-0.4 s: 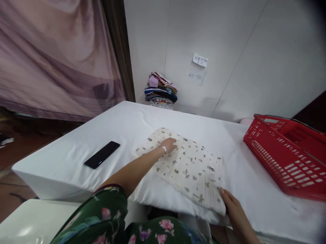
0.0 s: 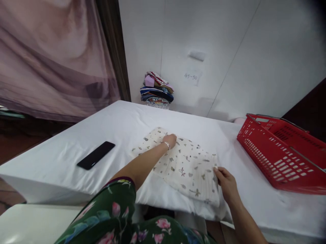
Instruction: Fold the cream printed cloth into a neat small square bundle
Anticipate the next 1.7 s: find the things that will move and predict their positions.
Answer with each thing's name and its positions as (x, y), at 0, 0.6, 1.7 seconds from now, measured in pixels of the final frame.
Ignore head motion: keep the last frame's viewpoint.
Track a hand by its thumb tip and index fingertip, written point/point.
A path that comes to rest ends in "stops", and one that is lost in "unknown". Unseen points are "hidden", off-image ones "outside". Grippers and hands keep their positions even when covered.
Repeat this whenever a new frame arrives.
cream printed cloth: (182, 165) (175, 169) (149, 146)
left hand: (176, 141)/(176, 142) (137, 183)/(134, 186) (120, 97)/(105, 98)
right hand: (215, 169)/(215, 172) (220, 187)/(218, 188) (210, 173)/(212, 179)

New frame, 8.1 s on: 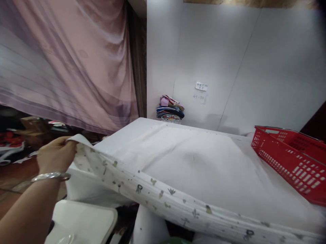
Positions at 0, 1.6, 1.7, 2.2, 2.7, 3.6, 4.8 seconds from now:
cream printed cloth: (178, 186) (186, 148) (186, 148) (186, 146) (188, 145) (181, 150) (183, 141)
left hand: (73, 143)/(76, 141) (172, 132)/(171, 131) (175, 137)/(174, 136) (175, 145)/(176, 141) (175, 145)/(176, 140) (177, 139)/(178, 136) (173, 153)/(177, 150)

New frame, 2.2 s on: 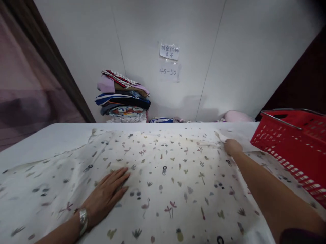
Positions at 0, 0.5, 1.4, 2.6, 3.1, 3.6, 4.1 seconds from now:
cream printed cloth: (153, 180) (155, 176) (146, 179) (141, 180) (144, 199) (129, 240) (129, 240)
left hand: (125, 190)/(130, 174) (125, 190)/(129, 174) (121, 184)/(125, 169) outside/(122, 221) unknown
right hand: (224, 145)/(224, 143) (223, 132)/(221, 129) (188, 125)/(189, 125) (320, 224)/(321, 222) outside outside (266, 195)/(259, 178)

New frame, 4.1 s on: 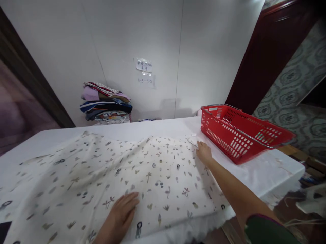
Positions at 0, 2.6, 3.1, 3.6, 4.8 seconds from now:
cream printed cloth: (125, 183) hidden (135, 169) (119, 184) (129, 178)
left hand: (133, 209)/(139, 202) (169, 145)/(166, 140) (166, 183)/(170, 172) (173, 224)/(179, 211) (176, 218)/(184, 218)

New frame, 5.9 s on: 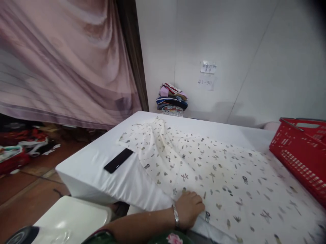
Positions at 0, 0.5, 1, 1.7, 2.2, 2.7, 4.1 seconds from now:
cream printed cloth: (209, 173) (209, 173) (209, 173) (190, 161) (189, 159) (189, 157) (189, 153)
left hand: (200, 215)/(203, 211) (170, 194)/(175, 193) (176, 142)/(177, 142) (181, 133)/(183, 133) (185, 131)/(183, 134) (183, 135)/(181, 135) (184, 129)/(185, 128)

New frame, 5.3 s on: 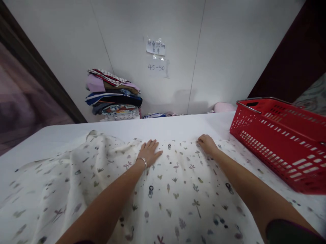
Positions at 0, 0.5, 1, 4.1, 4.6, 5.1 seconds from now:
right hand: (199, 142)/(198, 142) (197, 141)/(196, 141) (192, 148)/(194, 140) (169, 237)/(165, 212) (162, 241)/(163, 212) outside/(150, 232)

